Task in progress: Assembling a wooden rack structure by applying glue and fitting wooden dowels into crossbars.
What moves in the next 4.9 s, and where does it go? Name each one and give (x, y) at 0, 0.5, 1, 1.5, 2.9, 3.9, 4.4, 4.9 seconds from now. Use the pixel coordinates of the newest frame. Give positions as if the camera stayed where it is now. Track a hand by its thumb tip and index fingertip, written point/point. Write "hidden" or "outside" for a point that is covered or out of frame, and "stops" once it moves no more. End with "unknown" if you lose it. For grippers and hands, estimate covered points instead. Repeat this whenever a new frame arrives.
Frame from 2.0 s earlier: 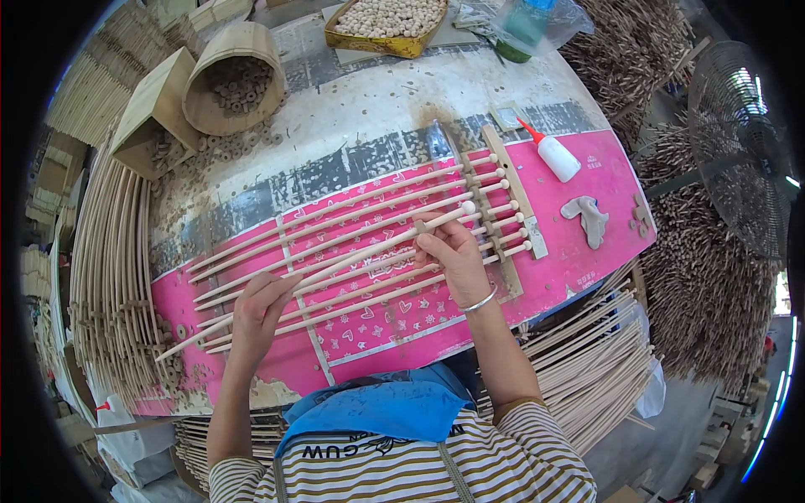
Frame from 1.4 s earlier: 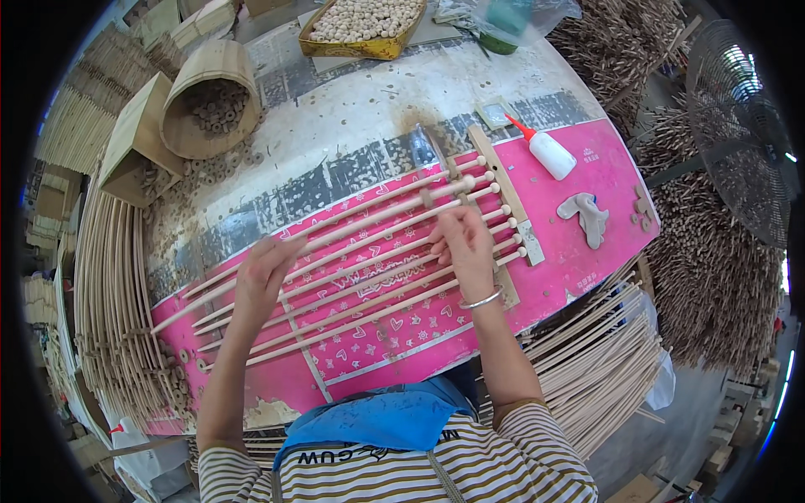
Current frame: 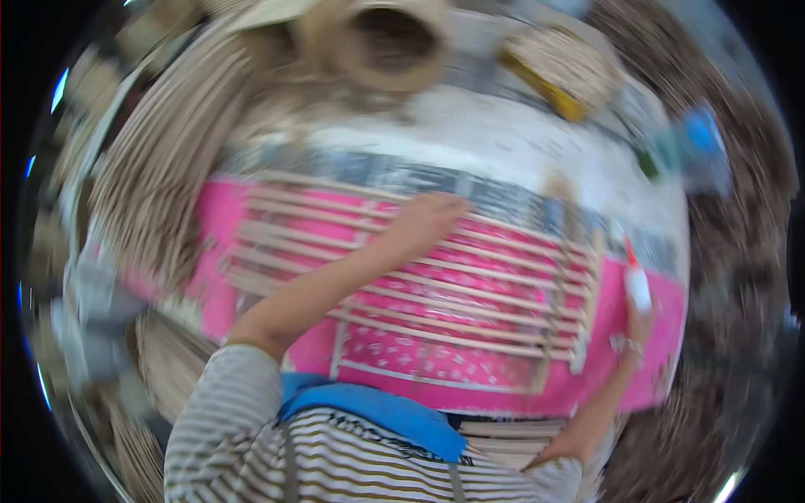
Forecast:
white glue bottle with red nozzle: (638, 285) (534, 196) (323, 170) (310, 173) (300, 188) (294, 203) (282, 221) (276, 226)
ball-tipped wooden dowel: (424, 205) (416, 199) (410, 193) (402, 192) (401, 191) (418, 194) stops
left hand: (450, 227)/(464, 205) (427, 218)/(421, 177) (424, 218)/(416, 189) (413, 216)/(415, 188) (413, 216)/(411, 186) (420, 223)/(418, 190) (419, 223)/(414, 188) (427, 218)/(416, 180)
right hand: (626, 292)/(642, 288) (542, 214)/(557, 191) (346, 181)/(352, 146) (338, 183)/(336, 150) (331, 198)/(325, 164) (331, 215)/(322, 180) (323, 233)/(309, 199) (318, 238)/(303, 204)

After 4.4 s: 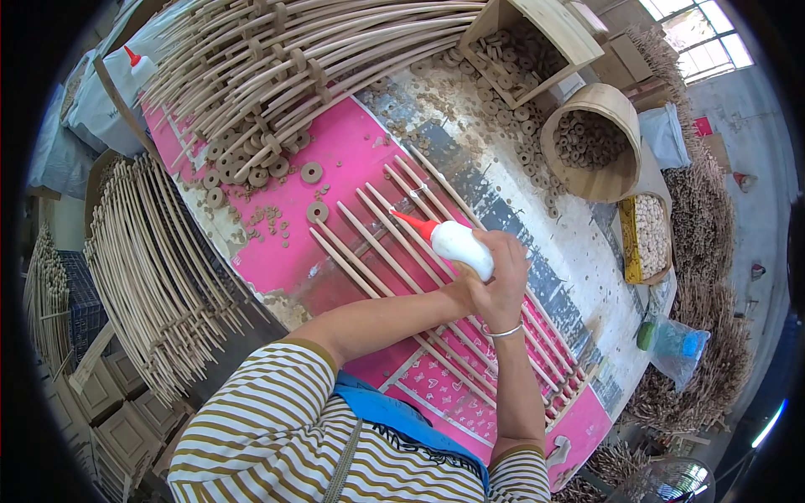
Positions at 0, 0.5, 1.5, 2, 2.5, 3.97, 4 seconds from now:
white glue bottle with red nozzle: (458, 245) (453, 248) (434, 263) (414, 266) (410, 272) (581, 398) (581, 400)
left hand: (506, 293)/(520, 263) (512, 292)/(528, 261) (517, 294)/(531, 262) (517, 293)/(532, 260) (518, 293)/(531, 259) (490, 269)/(508, 243) (492, 271)/(510, 244)
right hand: (459, 266)/(478, 235) (455, 269)/(474, 238) (439, 282)/(456, 250) (423, 286)/(436, 253) (423, 291)/(434, 256) (574, 399)/(582, 406) (574, 401)/(582, 409)

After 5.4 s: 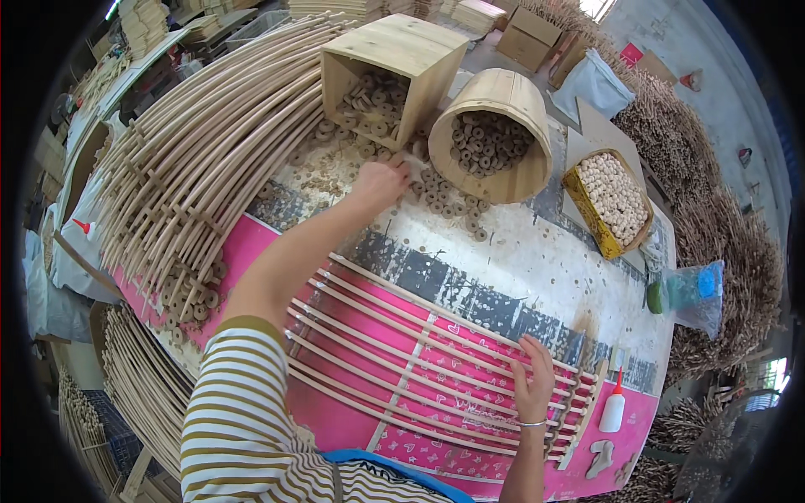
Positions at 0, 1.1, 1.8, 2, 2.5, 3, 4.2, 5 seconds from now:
ball-tipped wooden dowel: (459, 321) (459, 317) (444, 279) (446, 282) (447, 279) (443, 279) (459, 292) (456, 292)
small brown ring: hidden hidden (289, 208) (290, 210) (300, 215) (312, 223) (337, 238) (347, 244)
left hand: (399, 180)/(401, 170) (390, 175)/(392, 161) (284, 195)/(298, 200) (287, 197)/(301, 206) (295, 203)/(306, 208) (311, 210)/(318, 216) (324, 242)/(339, 216) (337, 251)/(350, 229)
right hand: (514, 360)/(522, 342) (510, 346)/(512, 337) (522, 335)/(523, 330) (523, 335)/(524, 331) (521, 332)/(522, 327) (510, 327)/(514, 323) stops

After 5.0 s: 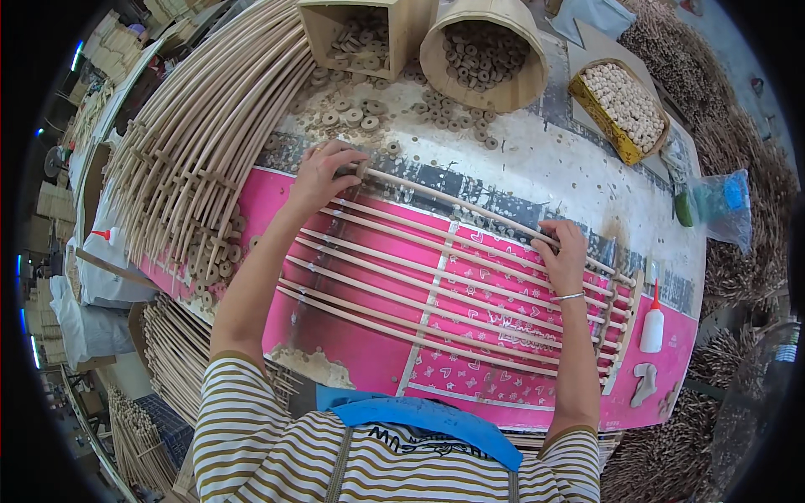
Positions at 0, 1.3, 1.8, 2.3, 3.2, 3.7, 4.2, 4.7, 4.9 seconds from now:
ball-tipped wooden dowel: (472, 244) (470, 228) (469, 228) (485, 228) (488, 228) (474, 225) (481, 227) stops
small brown ring: hidden (298, 174) (318, 182) (346, 179) (341, 182) (346, 189) (356, 187) stops
left hand: (355, 182)/(364, 159) (295, 170)/(302, 161) (313, 178)/(310, 161) (336, 182)/(310, 144) (321, 185)/(317, 155) (339, 198)/(347, 172) (345, 192)/(355, 170) (352, 122)/(354, 102) (328, 110)/(328, 100)
right hand: (538, 240)/(542, 233) (518, 254)/(521, 251) (518, 251)/(519, 247) (514, 249)/(519, 241) (507, 241)/(512, 236) (513, 245)/(518, 238) (514, 244)/(519, 237) (505, 272)/(511, 261) (503, 273)/(508, 263)

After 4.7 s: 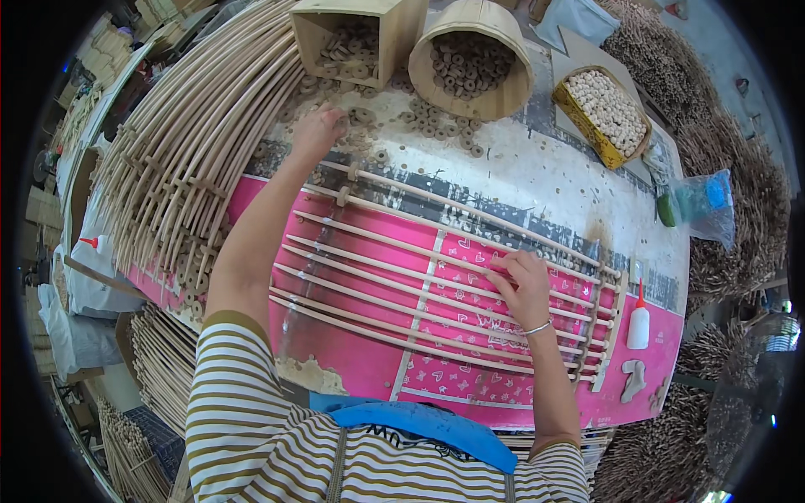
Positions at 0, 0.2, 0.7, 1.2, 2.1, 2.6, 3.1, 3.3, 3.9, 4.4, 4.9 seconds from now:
ball-tipped wooden dowel: (458, 263) (462, 261) (454, 230) (456, 232) (457, 237) (456, 241) (460, 247) stops
small brown ring: hidden (320, 119) (279, 174) (299, 187) (317, 196) (327, 208) (336, 214) stops
left hand: (341, 130)/(344, 109) (318, 118)/(318, 107) (272, 170)/(286, 159) (293, 181)/(292, 159) (316, 194)/(295, 159) (324, 216)/(324, 183) (333, 223)/(335, 203) (327, 219)/(331, 200) (331, 213)/(333, 191) (363, 122)/(367, 113) (284, 174)/(286, 159)
right hand: (494, 276)/(499, 266) (491, 277)/(496, 268) (501, 261)/(503, 253) (497, 259)/(499, 252) (491, 258)/(496, 255) (494, 260)/(499, 259) (497, 265)/(503, 262) (489, 262)/(496, 261) (494, 260)/(502, 253) (491, 291)/(494, 278) (484, 293)/(487, 284)

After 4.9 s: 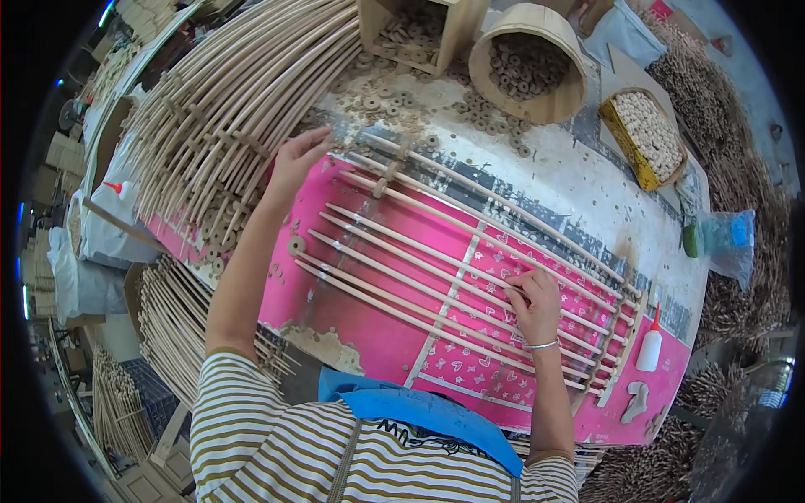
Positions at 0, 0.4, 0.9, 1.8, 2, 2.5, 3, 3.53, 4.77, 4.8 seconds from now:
ball-tipped wooden dowel: (478, 273) (479, 254) (477, 256) (489, 260) (488, 256) (481, 260) stops
small brown ring: (327, 138) (319, 178) (345, 189) (354, 192) (355, 195) (365, 208) stops
left hand: (325, 145)/(328, 130) (312, 183)/(323, 170) (339, 191)/(342, 174) (347, 198)/(333, 167) (322, 196)/(305, 158) (355, 217)/(361, 196) (357, 184)/(360, 162) (370, 105)/(365, 97) (330, 218)/(307, 183) (332, 219)/(306, 183)
right hand: (509, 290)/(514, 282) (519, 282)/(522, 275) (517, 280)/(520, 273) (508, 274)/(515, 271) (507, 274)/(512, 270) (509, 277)/(516, 271) (514, 283)/(522, 276) (504, 308)/(509, 297) (498, 298)/(503, 292) (500, 298)/(504, 293)

